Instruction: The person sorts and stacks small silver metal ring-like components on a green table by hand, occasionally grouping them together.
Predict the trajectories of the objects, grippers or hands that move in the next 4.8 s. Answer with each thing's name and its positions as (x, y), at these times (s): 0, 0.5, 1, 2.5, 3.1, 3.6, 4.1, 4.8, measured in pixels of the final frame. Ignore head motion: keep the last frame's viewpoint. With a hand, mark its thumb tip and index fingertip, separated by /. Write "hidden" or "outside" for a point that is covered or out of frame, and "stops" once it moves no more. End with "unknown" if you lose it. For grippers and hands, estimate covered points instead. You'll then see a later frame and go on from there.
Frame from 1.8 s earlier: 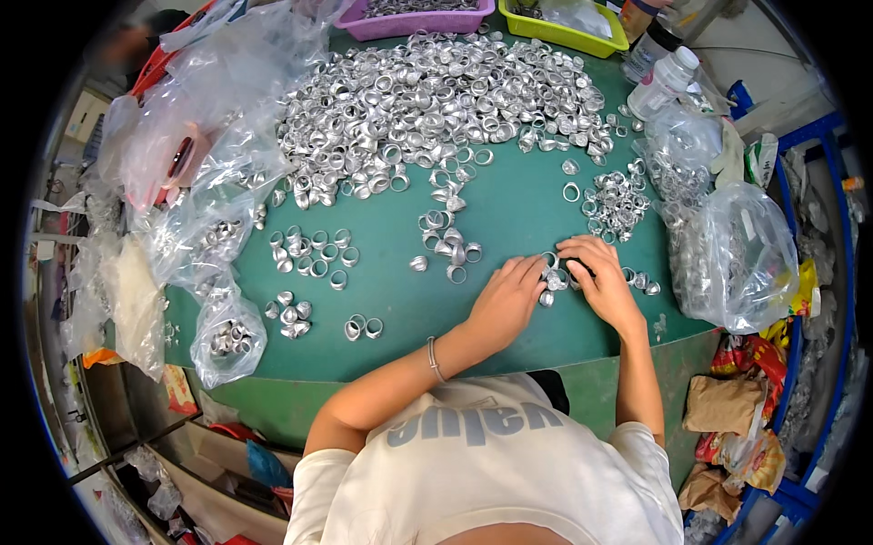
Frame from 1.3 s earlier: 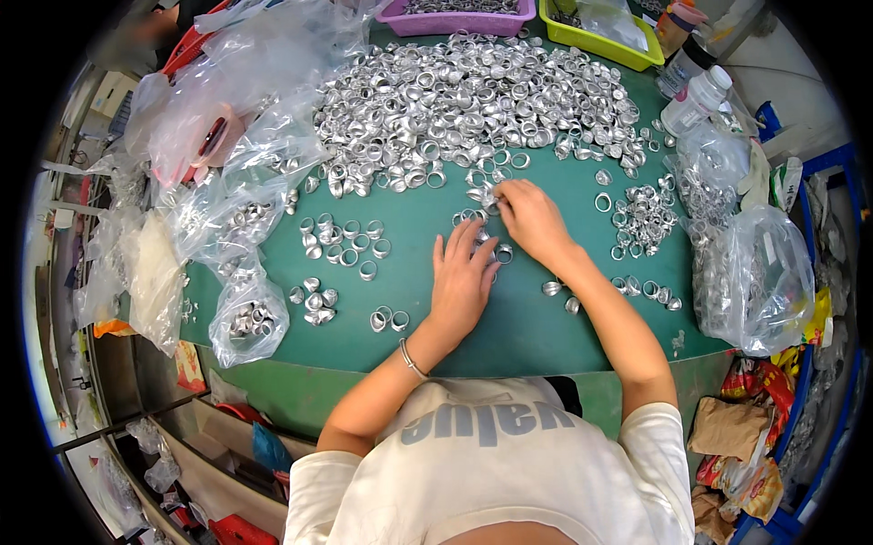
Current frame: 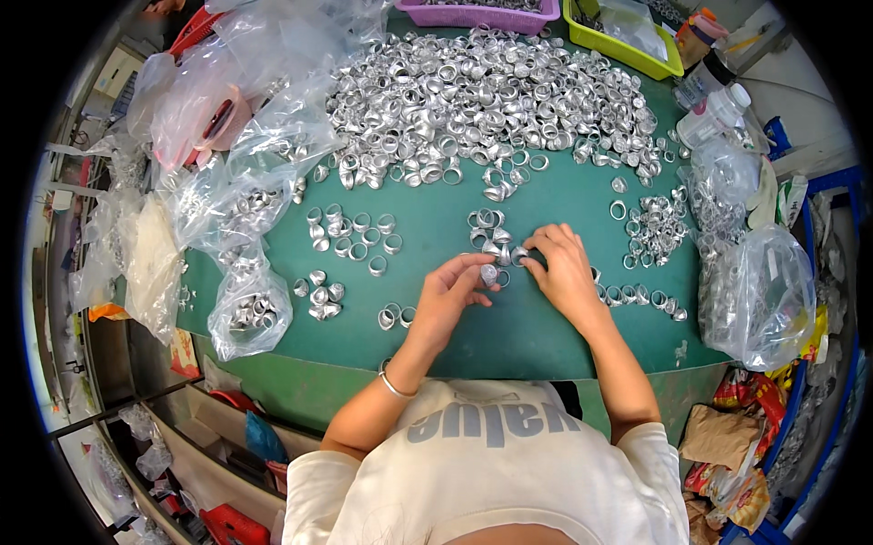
silver metal ring: (488, 274) (504, 284) hidden (444, 337) (455, 306) (465, 276) (472, 294) hidden
silver metal ring: (520, 255) (523, 282) (471, 303) (354, 293) stops
silver metal ring: hidden hidden hidden hidden (516, 236) (504, 257) (515, 271) (610, 272)
silver metal ring: hidden hidden hidden hidden (495, 248) (487, 260) (498, 271) (521, 264)
left hand: (477, 267)/(492, 258) (494, 283)/(512, 268) (472, 339)/(469, 360) (456, 346)/(463, 328) (481, 245)/(474, 228) (479, 262)/(477, 249) (480, 279)/(482, 262) (515, 266)/(512, 255)
right hand: (530, 258)/(532, 246) (525, 280)/(523, 269) (484, 298)/(474, 290) (439, 254)/(433, 240) (520, 241)/(519, 235) (512, 267)/(507, 256) (507, 283)/(508, 268) (615, 284)/(620, 271)

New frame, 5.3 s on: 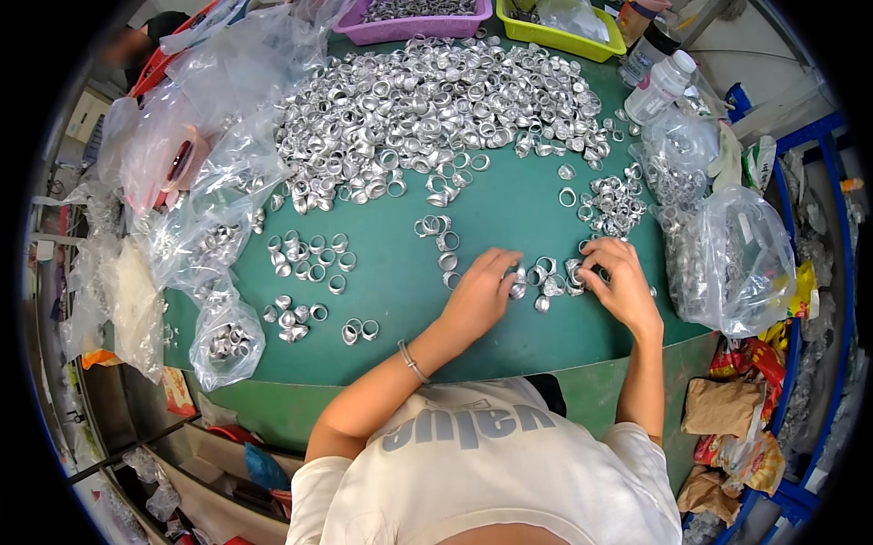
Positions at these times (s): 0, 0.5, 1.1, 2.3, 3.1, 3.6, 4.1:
silver metal ring: (518, 274) (507, 288) hidden hidden hidden hidden hidden
silver metal ring: (447, 260) (447, 260) (447, 260) (445, 271) (467, 283) (465, 281) (385, 265)
silver metal ring: (452, 279) (452, 280) (452, 280) (434, 287) (451, 293) (447, 301) (360, 323)
left hand: (511, 278)/(520, 261) (503, 283)/(510, 253) (454, 292)/(437, 247) (426, 272)/(442, 267) (443, 276)/(467, 272) (438, 284)/(462, 280) (364, 320)/(377, 299)
right hand: (582, 276)/(587, 269) (517, 297)/(511, 267) (551, 279)/(559, 260) (549, 213)/(550, 202) (511, 276)/(504, 252) (472, 291)/(467, 278) (394, 275)/(393, 266)

